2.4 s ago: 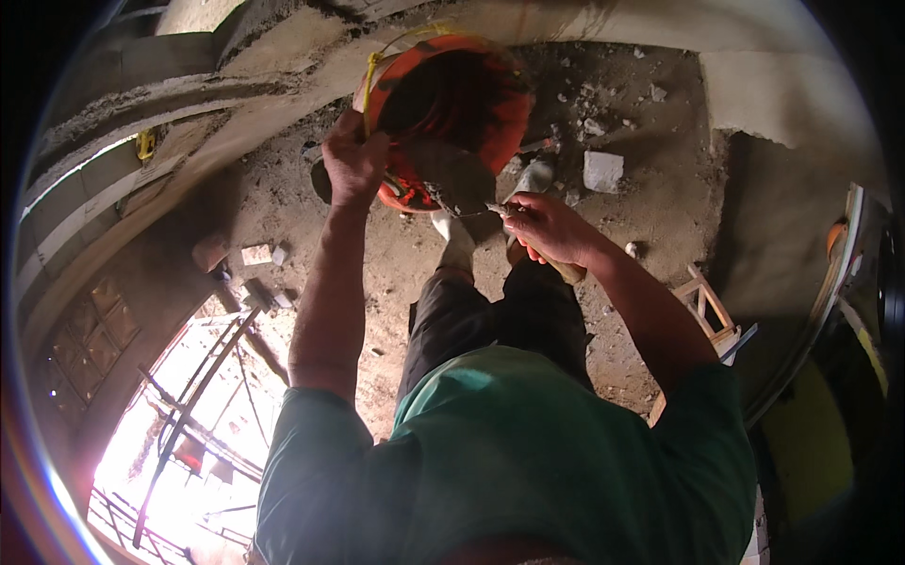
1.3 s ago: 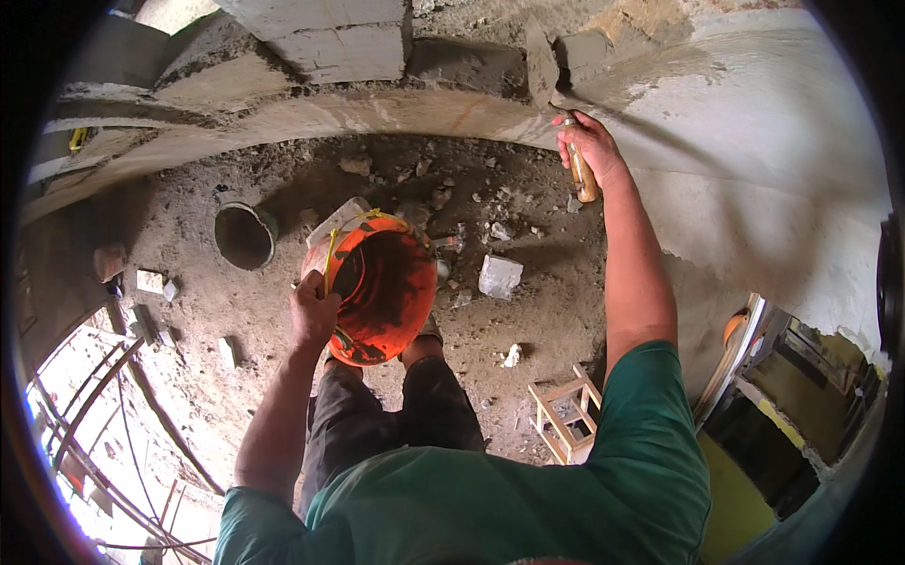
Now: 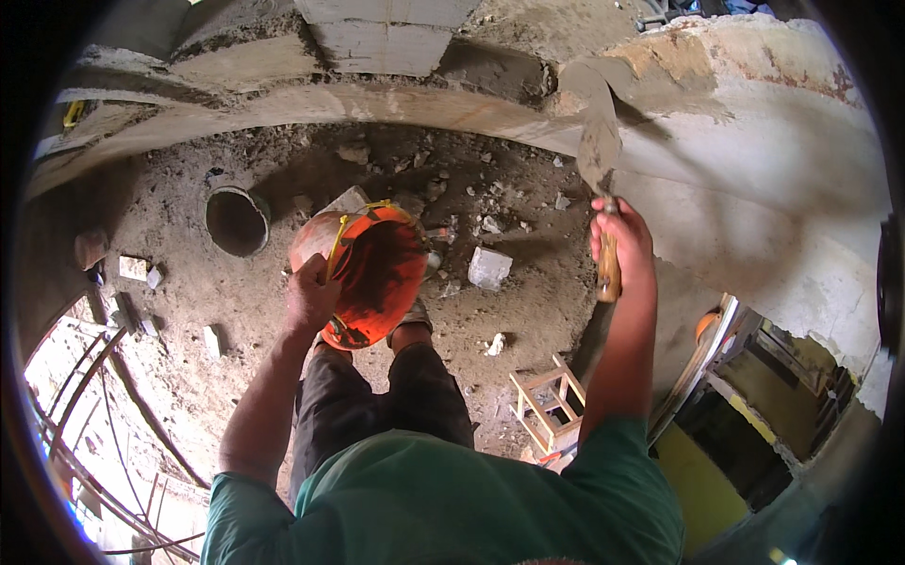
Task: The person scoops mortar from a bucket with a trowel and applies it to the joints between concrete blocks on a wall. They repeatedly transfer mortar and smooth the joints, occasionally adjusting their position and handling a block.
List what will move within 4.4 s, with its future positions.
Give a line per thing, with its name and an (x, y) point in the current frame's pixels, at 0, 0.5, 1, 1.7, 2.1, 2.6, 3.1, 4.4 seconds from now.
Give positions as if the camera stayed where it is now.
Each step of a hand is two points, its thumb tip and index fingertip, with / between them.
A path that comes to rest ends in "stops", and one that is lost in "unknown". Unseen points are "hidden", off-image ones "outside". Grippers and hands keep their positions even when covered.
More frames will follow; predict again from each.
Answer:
orange mortar bucket: (366, 275) (339, 267) (313, 282) (253, 461) outside outside outside outside
wooden-handled trowel: (602, 177) (468, 266) (353, 268) (339, 255) (370, 399) outside outside (432, 468)
left hand: (331, 286)/(320, 284) (300, 271)/(292, 267) (261, 284)/(257, 272) (141, 375)/(124, 360) unknown
right hand: (601, 216)/(597, 208) (478, 329)/(488, 307) (376, 304)/(375, 285) (375, 318)/(380, 276) (415, 445)/(438, 404) outside outside (419, 485)/(423, 454)

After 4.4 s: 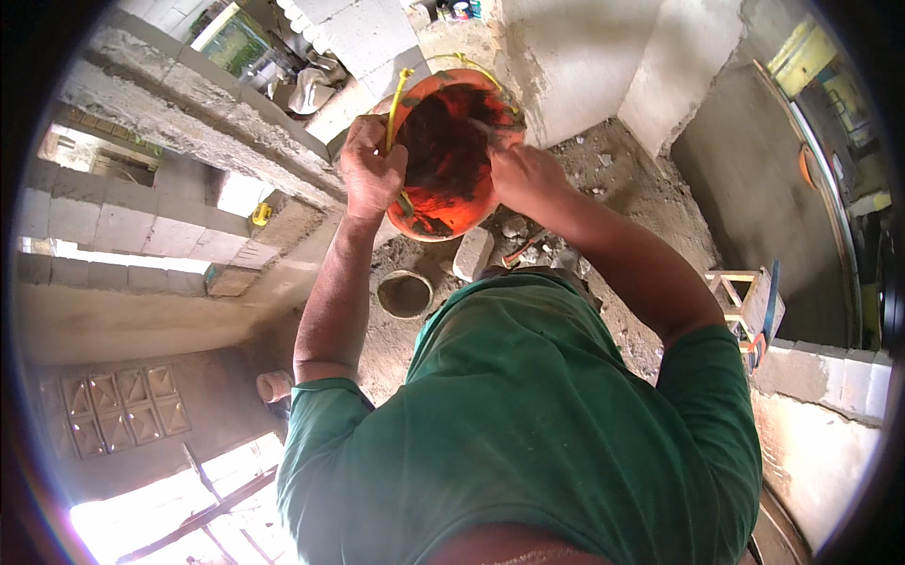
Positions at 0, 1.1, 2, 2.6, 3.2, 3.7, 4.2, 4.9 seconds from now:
orange mortar bucket: (451, 155) (558, 220) (554, 265) stops
wooden-handled trowel: (477, 133) (577, 263) (575, 273) (573, 270) (551, 198) (548, 194) (516, 204) (525, 213)
gray concrete block: (474, 253) (474, 253) (474, 253) (481, 246) (492, 186) (486, 160) (482, 169) (482, 179)
left hand: (391, 148)/(390, 142) (531, 240)/(527, 238) (532, 287)/(524, 279) (484, 256)/(468, 228) (481, 222)/(457, 177) (483, 201)/(449, 158) (477, 206)/(447, 157) (482, 210)/(447, 169)
right hand: (500, 170)/(496, 163) (600, 273)/(595, 272) (594, 283)/(588, 283) (590, 284)/(584, 281) (574, 217)/(572, 203) (575, 217)/(573, 196) (557, 229)/(549, 207) (551, 243)/(545, 220)

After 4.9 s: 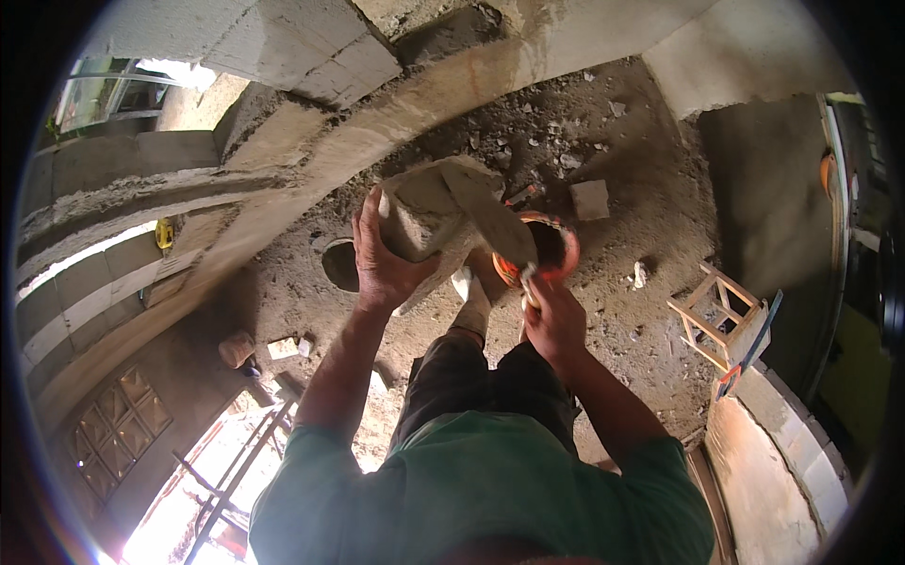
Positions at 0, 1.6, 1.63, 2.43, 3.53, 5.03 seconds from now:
wooden-handled trowel: (502, 233) (538, 256) (538, 254) (569, 251) stops
gray concrete block: (436, 219) (448, 161) (449, 158) (464, 45) (458, 23) (447, 21)
left hand: (435, 256)/(377, 190) (430, 179)/(428, 91) (435, 171)/(435, 82) (470, 46)/outside (460, 21)/outside (440, 14)/outside
right hand: (532, 305)/(531, 274) (540, 281)/(546, 265) (547, 282)/(552, 267) (563, 362)/(571, 358) (537, 291)/(544, 283) (374, 70)/(413, 54)

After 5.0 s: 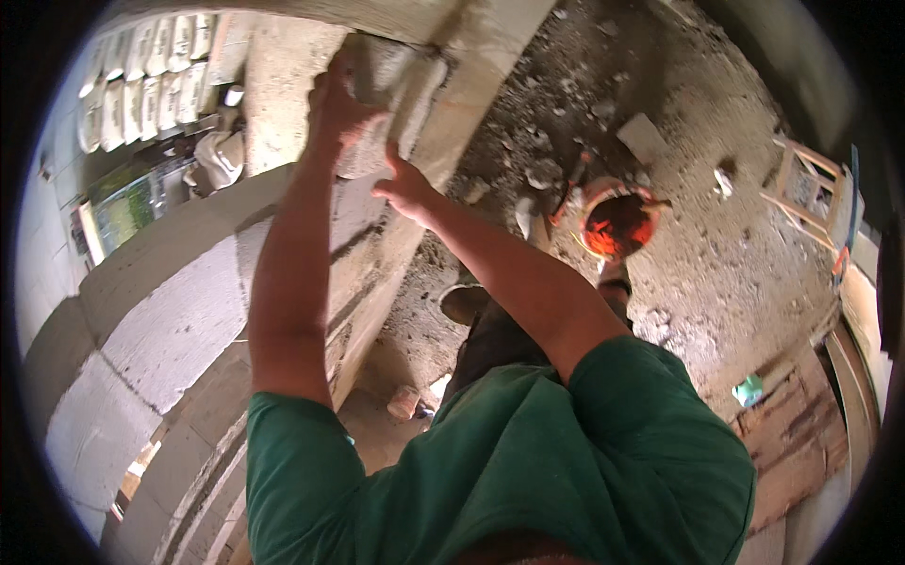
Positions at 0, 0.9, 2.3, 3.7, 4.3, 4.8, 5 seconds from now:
gray concrete block: (390, 102) (384, 106) (386, 125) (383, 107) stops
orange and black claw hammer: (571, 184) (567, 186) (542, 197) (456, 195) (439, 178) (420, 209) (423, 209)
left hand: (378, 107)/(338, 52) (376, 102)/(331, 60) (383, 83)/(354, 49) (384, 97)/(340, 53) stops
right hand: (372, 193)/(391, 144) (534, 231)/(551, 230) (526, 228)/(531, 215) (424, 216)/(434, 208) (415, 202)/(427, 196) (404, 232)/(415, 225) (403, 236)/(412, 226)

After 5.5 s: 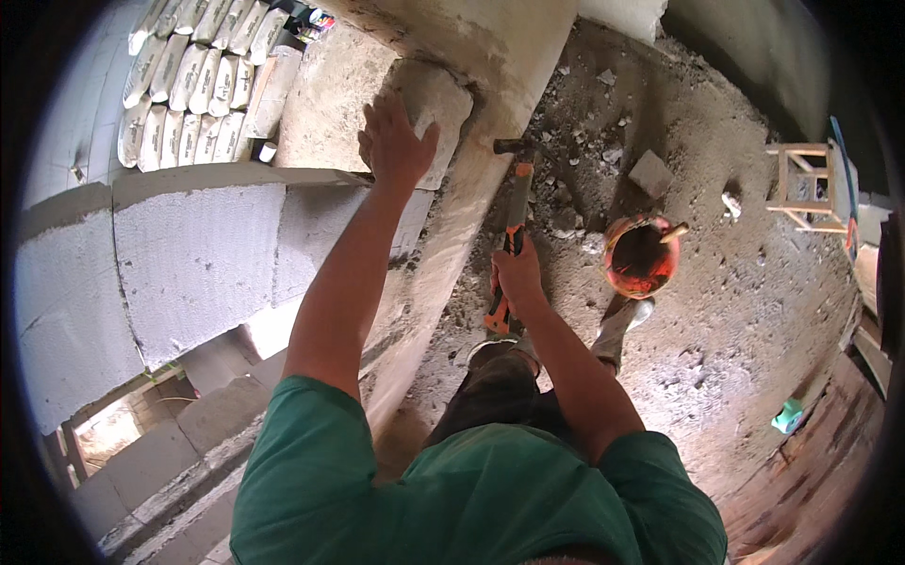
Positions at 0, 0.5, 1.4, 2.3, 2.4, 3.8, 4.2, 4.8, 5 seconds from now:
orange mortar bucket: (641, 256) (641, 256) (641, 256) (641, 256) (641, 256) (530, 376) (559, 476) (622, 513) (645, 522)
wooden-handled trowel: (667, 236) (667, 236) (667, 236) (667, 236) (667, 236) (602, 337) (554, 389) (602, 498) (618, 517)
orange and black claw hammer: (515, 226) (478, 213) (715, 267) (711, 242) (711, 246) hidden hidden hidden hidden
left hand: (432, 130)/(391, 91) (438, 143)/(400, 101) (555, 355)/(541, 340) (597, 278)/(572, 269) (599, 281)/(577, 276) (524, 400)/(514, 388) (542, 493)/(542, 488) (619, 530)/(615, 523) (644, 537)/(638, 534)
right hand: (494, 254)/(501, 242) (454, 246)/(461, 230) (705, 283)/(707, 285) (724, 273)/(729, 270) (722, 269)/(729, 262) (634, 318)/(607, 309) (600, 343)/(569, 344) (599, 468)/(582, 477) (605, 487)/(594, 490)

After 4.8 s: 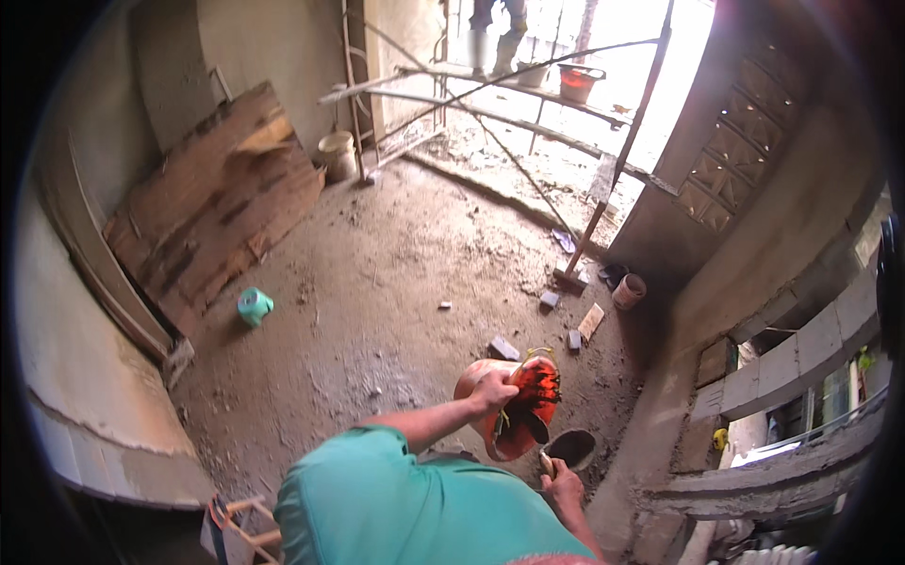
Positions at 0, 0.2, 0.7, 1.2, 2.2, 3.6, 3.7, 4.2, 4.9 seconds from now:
orange mortar bucket: (511, 405) (484, 387) (443, 391) (442, 397) (305, 484) (365, 553) (364, 560) (321, 551) (257, 428)
wooden-handled trowel: (542, 449) (520, 418) (501, 398) (495, 399) (340, 440) (358, 532) (357, 537) hidden hidden
blue hand saw with orange handle: (219, 525) (219, 525) (219, 525) (219, 525) (219, 525) (229, 542) (231, 544) (222, 443) (399, 187)
left hand: (513, 389)/(514, 388) (484, 373)/(486, 368) (420, 380)/(413, 378) (405, 391)/(390, 388) (311, 479)/(313, 479) outside outside (313, 553)/(323, 563) (248, 410)/(250, 416)
right hand: (544, 476)/(553, 460) (534, 449)/(539, 436) (526, 427)/(526, 412) (521, 407)/(518, 399) (357, 429)/(347, 422) (240, 507)/(237, 511) (238, 511)/(237, 513) (229, 440)/(228, 435) (408, 219)/(410, 214)

